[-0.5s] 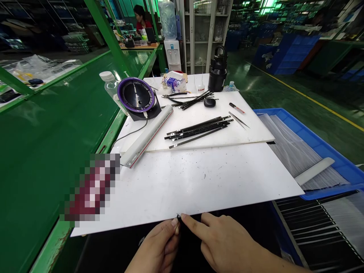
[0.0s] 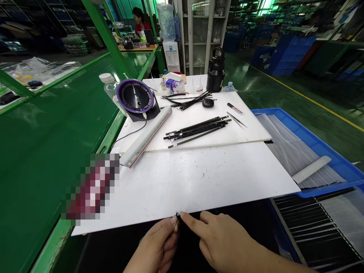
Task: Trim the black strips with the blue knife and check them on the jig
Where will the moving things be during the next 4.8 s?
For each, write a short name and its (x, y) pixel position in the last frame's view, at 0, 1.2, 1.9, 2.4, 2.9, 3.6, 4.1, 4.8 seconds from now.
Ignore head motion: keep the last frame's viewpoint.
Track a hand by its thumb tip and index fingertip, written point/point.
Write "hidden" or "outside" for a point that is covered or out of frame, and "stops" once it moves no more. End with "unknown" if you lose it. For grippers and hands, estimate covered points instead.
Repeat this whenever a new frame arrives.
left hand: (174, 214)/(175, 234) (174, 214)/(175, 233) (176, 215)/(173, 238) (176, 215)/(174, 236) (174, 215)/(173, 235) (173, 218)/(172, 241) (172, 217)/(177, 234) (173, 214)/(176, 234)

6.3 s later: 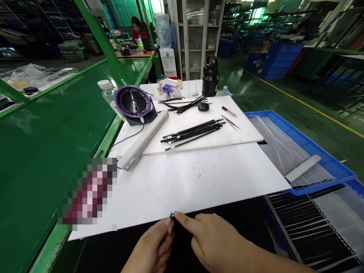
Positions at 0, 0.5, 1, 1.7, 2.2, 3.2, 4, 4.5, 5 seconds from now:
blue utility knife: (184, 219) (184, 221) (184, 220) (187, 219) (183, 219) (183, 220) (184, 221) (190, 221) (191, 212)
thin black strip: (172, 219) (172, 219) (171, 219) (166, 232) (170, 219) stops
left hand: (171, 215)/(172, 235) (172, 215)/(173, 234) (167, 217)/(170, 237) (170, 223)/(174, 235) (168, 215)/(170, 236) (169, 216)/(168, 238) stops
right hand: (195, 238)/(176, 214) (194, 242)/(175, 214) (195, 240)/(176, 215) (200, 238)/(179, 213) (194, 239)/(173, 214) (193, 238)/(173, 215) (195, 236)/(174, 215) (194, 237)/(173, 216) (203, 232)/(183, 206)

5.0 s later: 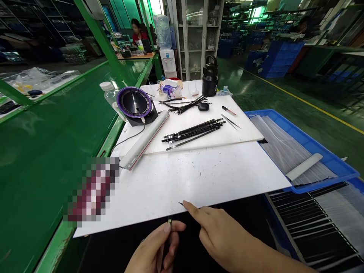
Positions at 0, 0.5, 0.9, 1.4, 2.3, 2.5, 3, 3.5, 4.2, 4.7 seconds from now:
blue utility knife: (192, 209) (186, 217) (185, 215) (187, 215) (187, 215) (187, 215) (186, 218) (216, 176) (182, 215) (173, 221)
thin black strip: (172, 218) (173, 218) (173, 216) (175, 214) (175, 215) (175, 215) (171, 219) (157, 241) (158, 227) (160, 221)
right hand: (204, 229)/(184, 203) (198, 235)/(177, 212) (197, 233)/(176, 210) (198, 233)/(178, 211) (197, 232)/(178, 210) (198, 233)/(177, 211) (199, 235)/(179, 210) (221, 186)/(203, 167) (200, 233)/(179, 207) (186, 236)/(167, 213)

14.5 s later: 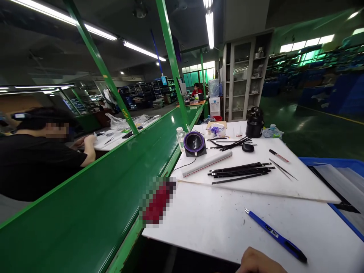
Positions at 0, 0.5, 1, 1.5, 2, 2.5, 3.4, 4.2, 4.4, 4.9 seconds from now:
blue utility knife: (275, 234) (275, 232) (256, 269) (225, 269) (220, 272) outside outside stops
thin black strip: hidden hidden (202, 259) (206, 253) (209, 251) stops

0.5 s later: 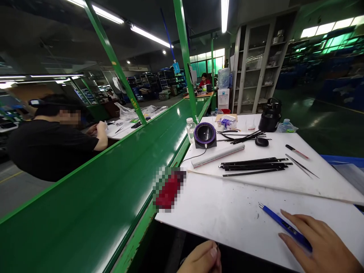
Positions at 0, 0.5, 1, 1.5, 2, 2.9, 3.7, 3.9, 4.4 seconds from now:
blue utility knife: (286, 227) (265, 259) (232, 256) (228, 258) (224, 259) (224, 259) stops
thin black strip: hidden (215, 246) (218, 241) (221, 239) stops
right hand: (280, 232)/(279, 216) (261, 258)/(249, 235) (252, 272)/(233, 239) outside/(233, 239) outside/(233, 242) outside/(233, 245) outside/(232, 238) outside/(232, 239) (252, 272)/(233, 238)

